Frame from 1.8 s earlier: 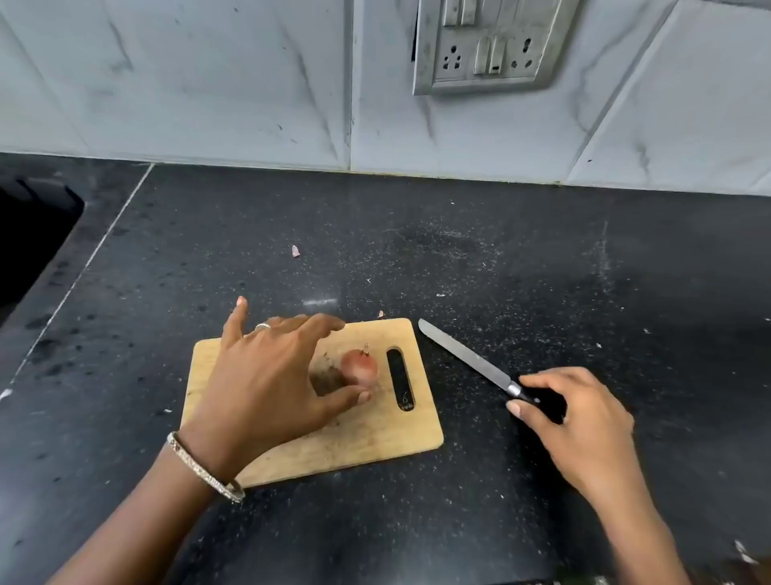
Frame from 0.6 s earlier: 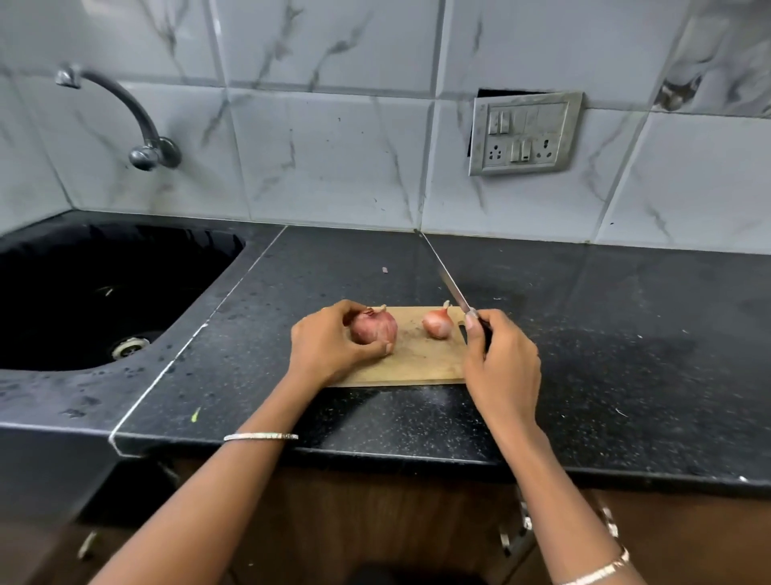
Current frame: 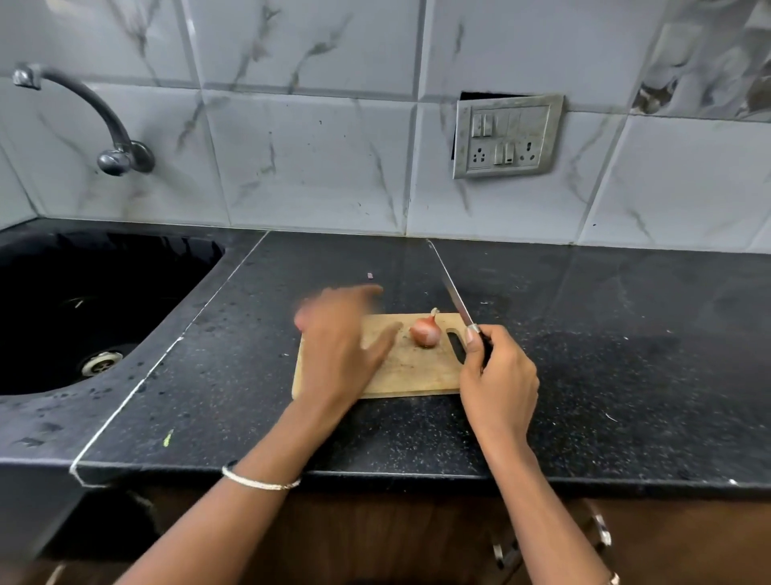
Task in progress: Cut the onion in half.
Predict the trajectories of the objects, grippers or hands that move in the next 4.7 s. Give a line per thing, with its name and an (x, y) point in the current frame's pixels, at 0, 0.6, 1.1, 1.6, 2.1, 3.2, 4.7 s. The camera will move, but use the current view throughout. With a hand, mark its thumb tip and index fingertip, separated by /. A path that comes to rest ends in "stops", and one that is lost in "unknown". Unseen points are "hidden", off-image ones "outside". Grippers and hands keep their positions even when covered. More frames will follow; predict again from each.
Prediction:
black-handled kitchen knife: (461, 306) (449, 312) (424, 339) (420, 341) (412, 332) (424, 326) (406, 275)
small red onion: (425, 332) (392, 329) (383, 329) (383, 328) (384, 328) (387, 330) (395, 331)
left hand: (401, 323)/(373, 289) (410, 340)/(404, 312) (394, 340)/(390, 313) (394, 339)/(390, 315) (394, 341)/(396, 317) (399, 341)/(390, 320) (410, 342)/(405, 318)
right hand: (478, 333)/(475, 333) (464, 335)/(465, 321) (433, 356)/(432, 340) (430, 358)/(430, 341) (421, 341)/(417, 331) (437, 332)/(434, 333) (412, 306)/(423, 312)

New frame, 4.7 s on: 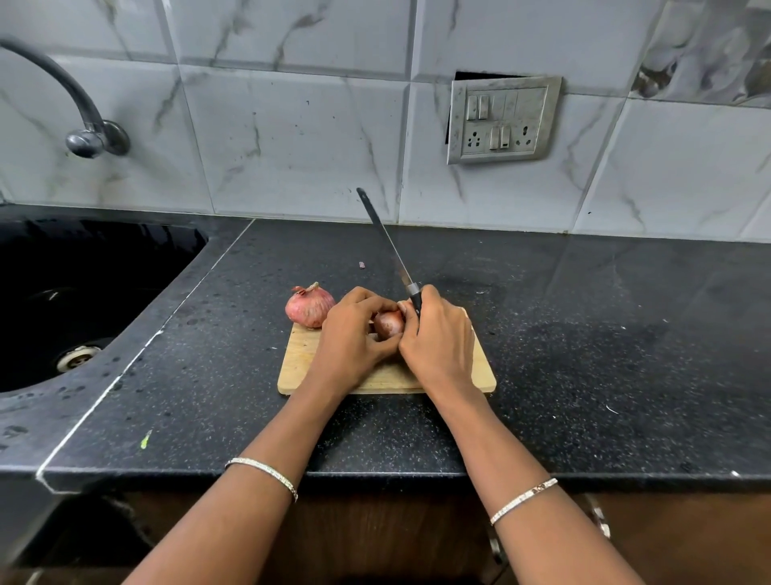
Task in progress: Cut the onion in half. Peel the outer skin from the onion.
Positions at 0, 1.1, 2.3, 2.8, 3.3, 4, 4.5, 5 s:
black-handled kitchen knife: (400, 263) (431, 272) (419, 339) (415, 331) (413, 331) (420, 309) (402, 313) (400, 310)
small red onion: (389, 322) (388, 325) (395, 321) (395, 321) (396, 321) (380, 313) (378, 301) (376, 303)
left hand: (404, 333)/(399, 309) (403, 332)/(388, 298) (402, 334)/(391, 315) (403, 336)/(393, 317) (407, 336)/(393, 316) (372, 294)/(393, 291) (357, 265)/(398, 300) (358, 274)/(385, 306)
right hand: (407, 295)/(418, 302) (427, 286)/(435, 306) (425, 355)/(423, 321) (424, 350)/(421, 318) (422, 345)/(418, 314) (417, 305)/(406, 275) (394, 307)/(395, 266) (395, 311)/(395, 269)

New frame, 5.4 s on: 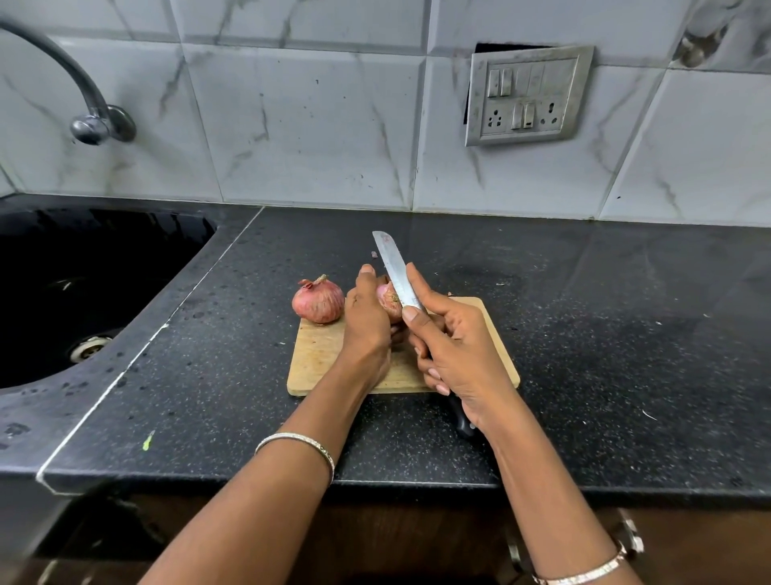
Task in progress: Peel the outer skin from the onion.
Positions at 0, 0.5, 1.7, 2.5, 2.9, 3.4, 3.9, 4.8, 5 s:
black-handled kitchen knife: (411, 306) (409, 296) (401, 291) (403, 293) (419, 284) (413, 325) (406, 335) (403, 349) (402, 329)
left hand: (367, 267)/(399, 298) (369, 270)/(400, 297) (379, 281)/(393, 303) (380, 279)/(393, 302) (383, 275)/(406, 300) (377, 277)/(391, 300) (370, 279)/(380, 303) (370, 281)/(378, 300) (376, 284)/(382, 304)
right hand: (407, 307)/(406, 262) (408, 304)/(405, 256) (400, 299)/(393, 259) (391, 301)/(388, 260) (402, 294)/(409, 243) (409, 311)/(411, 267) (397, 306)/(400, 267) (393, 315)/(399, 275) (391, 298)/(396, 263)

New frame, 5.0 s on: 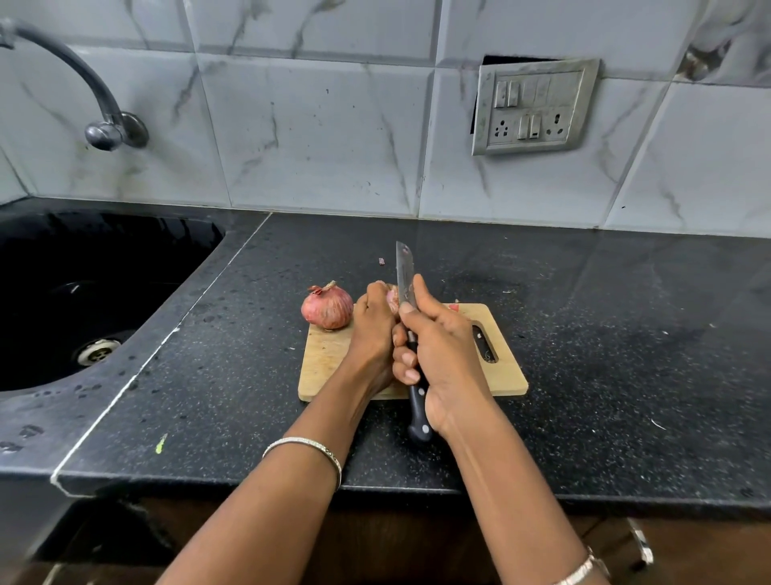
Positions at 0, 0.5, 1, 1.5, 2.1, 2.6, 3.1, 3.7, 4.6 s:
black-handled kitchen knife: (412, 335) (438, 307) (432, 280) (444, 285) (478, 305) (453, 285) (452, 280) (457, 311) hidden
small red onion: (394, 299) (404, 301) (407, 300) (409, 301) (414, 302) (419, 303) (419, 301) (408, 296) (423, 312)
left hand: (386, 291)/(392, 311) (387, 284)/(417, 299) (393, 283)/(414, 298) (397, 279)/(415, 304) (398, 264)/(427, 295) (409, 267)/(430, 297) (409, 266)/(416, 299) (418, 267)/(417, 284) (447, 332)/(424, 292)
right hand: (402, 304)/(407, 270) (422, 296)/(442, 259) (421, 287)/(432, 308) (418, 288)/(421, 297) (454, 309)/(453, 307) (428, 285)/(429, 294) (436, 286)/(436, 300) (457, 329)/(455, 318) (472, 296)/(469, 299)

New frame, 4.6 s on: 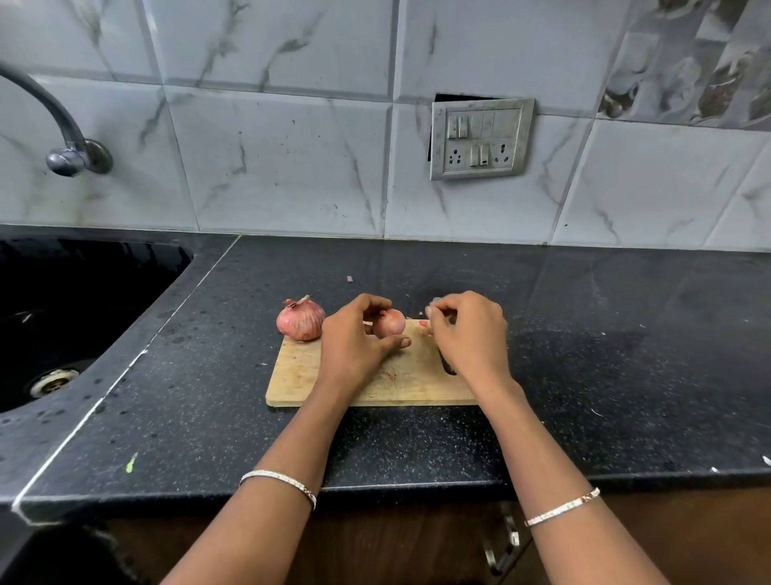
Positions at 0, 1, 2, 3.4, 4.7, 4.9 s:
small red onion: (388, 323) (386, 320) (379, 324) (400, 298) (393, 302) (392, 303)
left hand: (411, 341)/(389, 305) (402, 337)/(388, 304) (392, 326)/(382, 307) (388, 307)/(383, 303) (395, 311)/(388, 281) (393, 311)/(386, 281)
right hand: (432, 306)/(430, 309) (411, 337)/(418, 315) (389, 312)/(379, 300) (413, 286)/(399, 295) (399, 309)/(396, 283) (407, 309)/(398, 287)

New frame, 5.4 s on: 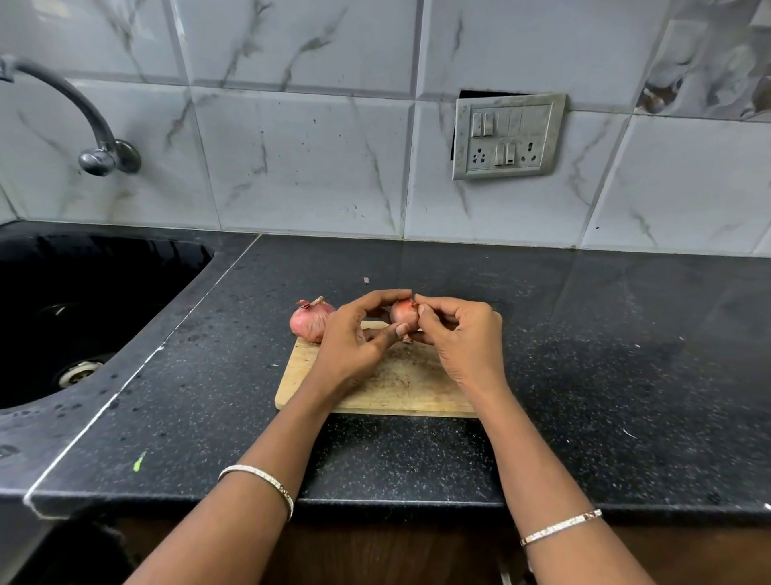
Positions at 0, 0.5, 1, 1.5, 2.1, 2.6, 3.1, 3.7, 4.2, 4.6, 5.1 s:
small red onion: (405, 314) (398, 313) (400, 314) (397, 312) (400, 307) (394, 302) (393, 301) (393, 300) (390, 302) (394, 304) (396, 309)
left hand: (409, 324)/(408, 292) (411, 327)/(404, 291) (411, 330)/(401, 290) (410, 325)/(397, 292) (410, 319)/(396, 292) (403, 311)/(390, 283) (399, 308)/(387, 280) (399, 310)/(390, 280) (401, 312)/(395, 284) (403, 316)/(395, 284) (405, 320)/(404, 288)
right hand: (422, 307)/(418, 295) (416, 308)/(418, 298) (420, 310)/(414, 305) (418, 309)/(413, 303) (428, 299)/(430, 300) (447, 294)/(442, 282) (416, 301)/(413, 300) (420, 299)/(417, 300) (429, 302)/(423, 289) (417, 308)/(412, 285) (421, 305)/(415, 296)

